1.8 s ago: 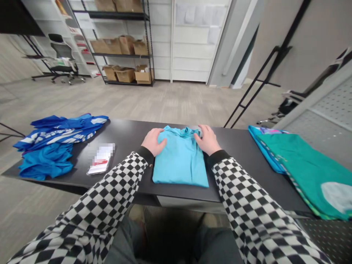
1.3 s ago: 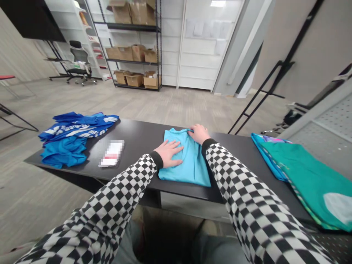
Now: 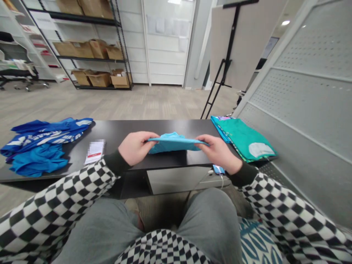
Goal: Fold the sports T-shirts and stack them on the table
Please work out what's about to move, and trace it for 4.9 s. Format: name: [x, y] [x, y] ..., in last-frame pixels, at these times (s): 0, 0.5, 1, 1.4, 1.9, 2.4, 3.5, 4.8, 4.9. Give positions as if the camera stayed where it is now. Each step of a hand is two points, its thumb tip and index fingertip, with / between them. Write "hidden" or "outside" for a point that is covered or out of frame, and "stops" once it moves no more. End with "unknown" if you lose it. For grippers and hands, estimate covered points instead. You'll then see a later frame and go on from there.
light blue T-shirt: [174, 143] [212, 135] [215, 141] [203, 147] [201, 149] [201, 149] [202, 145] [200, 132] [200, 132]
left hand: [156, 142]/[159, 141] [188, 96]/[178, 96] [203, 105]/[197, 108] [188, 122]/[188, 118] [200, 132]/[196, 124] [195, 129]/[188, 122] [185, 124]/[184, 125] [198, 131]/[192, 124] [198, 131]/[192, 123]
right hand: [195, 144]/[193, 143] [241, 104]/[240, 105] [226, 109]/[227, 109] [209, 122]/[207, 118] [201, 132]/[203, 126] [205, 129]/[210, 125] [210, 126]/[209, 125] [197, 128]/[198, 123] [199, 129]/[202, 125]

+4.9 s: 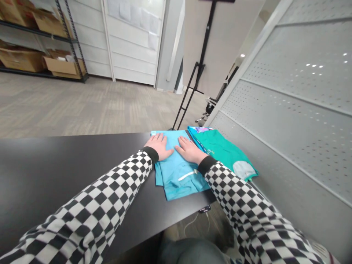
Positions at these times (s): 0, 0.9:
left hand: [173, 149]/[165, 136] [183, 178]/[181, 160]
right hand: [175, 146]/[178, 138] [187, 168]/[185, 160]

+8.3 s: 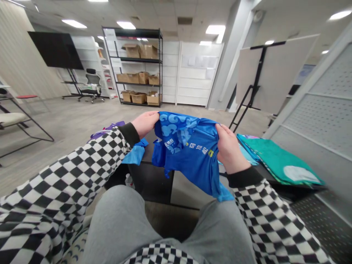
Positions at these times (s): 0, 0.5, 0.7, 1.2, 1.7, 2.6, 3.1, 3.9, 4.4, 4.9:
royal blue Yantai marathon T-shirt: [188, 149] [176, 155] [180, 144] [173, 168] [167, 165] [176, 166] [181, 167] [179, 167] [177, 160] [180, 164]
right hand: [216, 122]/[216, 126] [207, 126]/[207, 125] [181, 151]/[183, 142] [190, 156]/[188, 160] [195, 159]/[193, 156] [198, 160]/[196, 159] [210, 150]/[209, 153] [208, 149]/[207, 151] [206, 144]/[204, 148] [206, 155]/[205, 157]

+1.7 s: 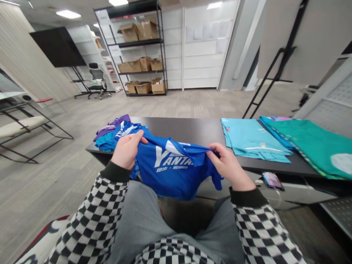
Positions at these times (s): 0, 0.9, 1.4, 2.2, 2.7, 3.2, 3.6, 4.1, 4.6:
royal blue Yantai marathon T-shirt: [173, 166] [185, 166] [191, 166] [188, 165] [185, 157] [190, 162] [182, 147] [181, 151] [184, 142]
left hand: [143, 131]/[146, 143] [156, 133]/[153, 133] [162, 148]/[156, 140] [159, 134]/[155, 133] [162, 132]/[157, 131] [159, 140]/[157, 143] [160, 104]/[159, 105] [194, 149]/[191, 139] [213, 141]/[208, 133]
right hand: [208, 153]/[205, 150] [212, 154]/[209, 153] [227, 141]/[225, 144] [225, 140]/[222, 142] [220, 134]/[219, 139] [223, 148]/[221, 150] [216, 113]/[212, 116] [265, 139]/[264, 132] [258, 162]/[256, 149]

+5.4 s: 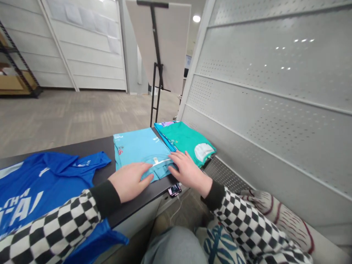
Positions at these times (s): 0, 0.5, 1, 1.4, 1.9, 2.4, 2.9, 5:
folded green T-shirt: [188, 142] [188, 142] [189, 145] [189, 140] [188, 141] [185, 135] [180, 136] [190, 139]
left hand: [155, 174]/[157, 169] [163, 127]/[161, 131] [169, 125]/[168, 125] [169, 119]/[169, 120] [169, 124]/[166, 123] [168, 117]/[168, 116] [165, 121]/[161, 116] [113, 211]/[112, 191]
right hand: [170, 167]/[167, 157] [187, 120]/[185, 118] [183, 125]/[182, 124] [188, 118]/[188, 120] [185, 120]/[185, 121] [184, 114]/[183, 114] [179, 118]/[183, 117] [203, 145]/[206, 145]

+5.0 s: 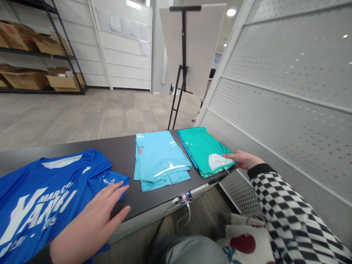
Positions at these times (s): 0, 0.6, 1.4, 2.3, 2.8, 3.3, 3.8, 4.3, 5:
light blue T-shirt: [160, 157] [159, 157] [158, 158] [191, 104] [215, 119] [208, 145] [208, 148] [205, 148] [204, 149]
left hand: [127, 206]/[128, 187] [141, 171]/[136, 163] [148, 168]/[149, 167] [177, 87]/[182, 80] [210, 116]/[209, 112] [220, 159]/[213, 158] [187, 134]/[185, 136] [183, 131]/[181, 131] [212, 199]/[219, 178]
right hand: [220, 156]/[224, 156] [182, 162]/[186, 161] [178, 164]/[180, 162] [212, 86]/[212, 83] [230, 110]/[231, 110] [231, 152]/[234, 151] [231, 154]/[231, 154] [229, 157]/[231, 157] [210, 152]/[213, 146]

